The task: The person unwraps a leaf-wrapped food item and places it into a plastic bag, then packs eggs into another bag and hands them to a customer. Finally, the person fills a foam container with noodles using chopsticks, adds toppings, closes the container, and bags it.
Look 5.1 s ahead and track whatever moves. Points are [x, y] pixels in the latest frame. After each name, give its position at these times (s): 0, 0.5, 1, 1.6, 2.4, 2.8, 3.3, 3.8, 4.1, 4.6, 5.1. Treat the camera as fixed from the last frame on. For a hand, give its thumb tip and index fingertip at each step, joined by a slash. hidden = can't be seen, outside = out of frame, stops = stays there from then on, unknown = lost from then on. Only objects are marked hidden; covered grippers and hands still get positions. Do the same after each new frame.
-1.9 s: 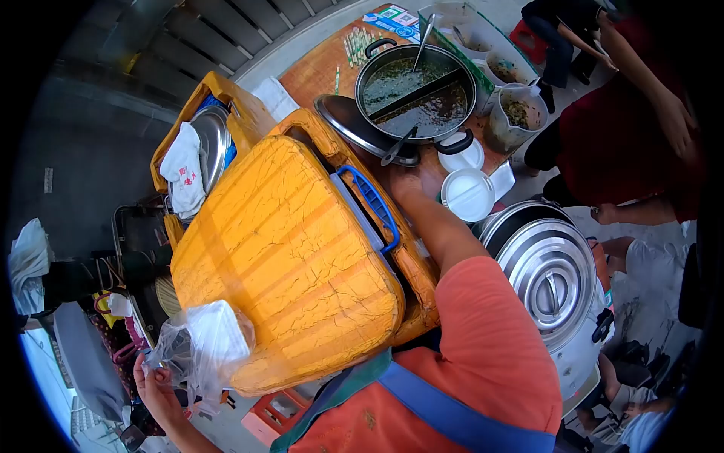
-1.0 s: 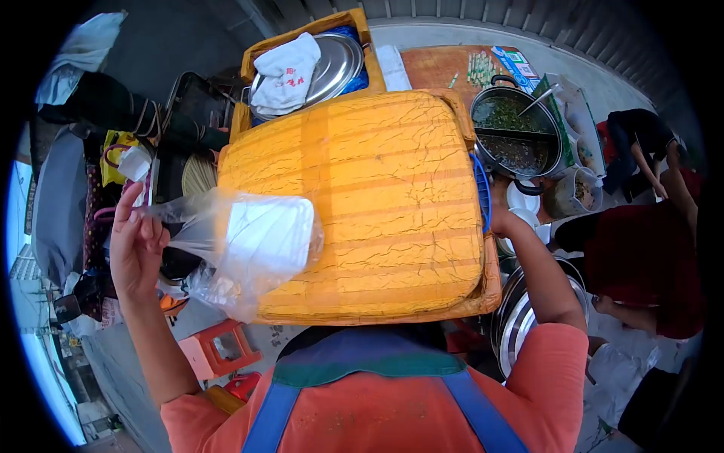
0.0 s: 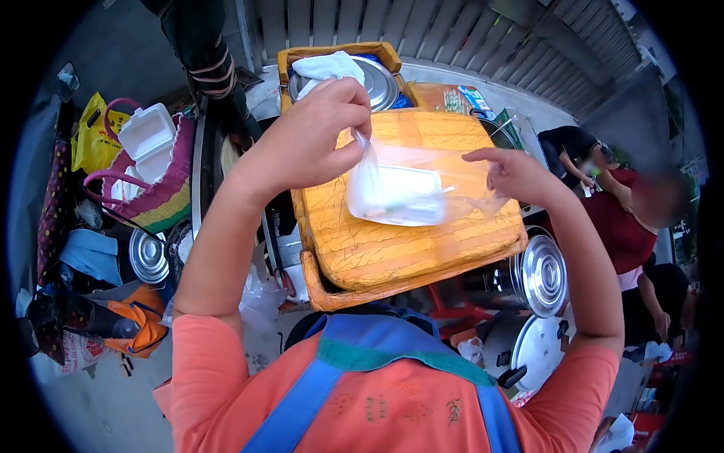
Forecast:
white foam container in clear plastic bag: [398, 193] [419, 198] [415, 198] [415, 204] [416, 206] [414, 200] [411, 191] [419, 206] [426, 217] [423, 213] [407, 206]
left hand: [357, 139]/[359, 134] [459, 180]/[447, 138] [435, 145]/[440, 158] [414, 173]/[408, 172] [408, 202]/[400, 167] [412, 212]/[424, 188] [412, 186]/[404, 200] [420, 195]/[425, 189] [431, 197]/[431, 191] [425, 196]/[422, 188] [408, 184]/[410, 178]
right hand: [495, 175]/[473, 159] [455, 147]/[452, 137] [454, 167]/[448, 157] [427, 145]/[420, 154] [422, 205]/[427, 184] [426, 145]/[418, 159] [430, 127]/[429, 143] [461, 157]/[450, 175] [412, 201]/[423, 160] [435, 191]/[435, 189] [420, 183]/[416, 182]

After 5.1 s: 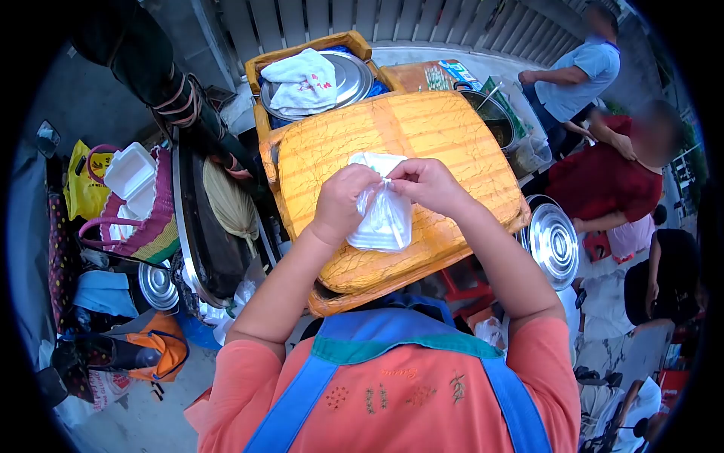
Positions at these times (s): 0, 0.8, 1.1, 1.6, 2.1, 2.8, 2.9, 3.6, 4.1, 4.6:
white foam container in clear plastic bag: [380, 211] [387, 206] [523, 251] [612, 387] [607, 405] [608, 401] [608, 401] [609, 398] [609, 396] [617, 392]
wrapped disposable chopsticks: hidden hidden [522, 278] [609, 397] hidden hidden hidden hidden hidden hidden
left hand: [376, 188]/[377, 182] [365, 163]/[375, 157] [506, 237]/[519, 226] [542, 357]/[555, 343] [511, 391]/[516, 372] [492, 391]/[497, 370] [494, 391]/[498, 371] stops
right hand: [391, 183]/[388, 182] [395, 179]/[394, 164] [585, 244]/[576, 213] [635, 381]/[636, 373] [629, 404]/[628, 403] [626, 406]/[627, 402] [627, 404]/[628, 400] [627, 399]/[629, 396] [626, 398]/[629, 394] [634, 394]/[637, 389]

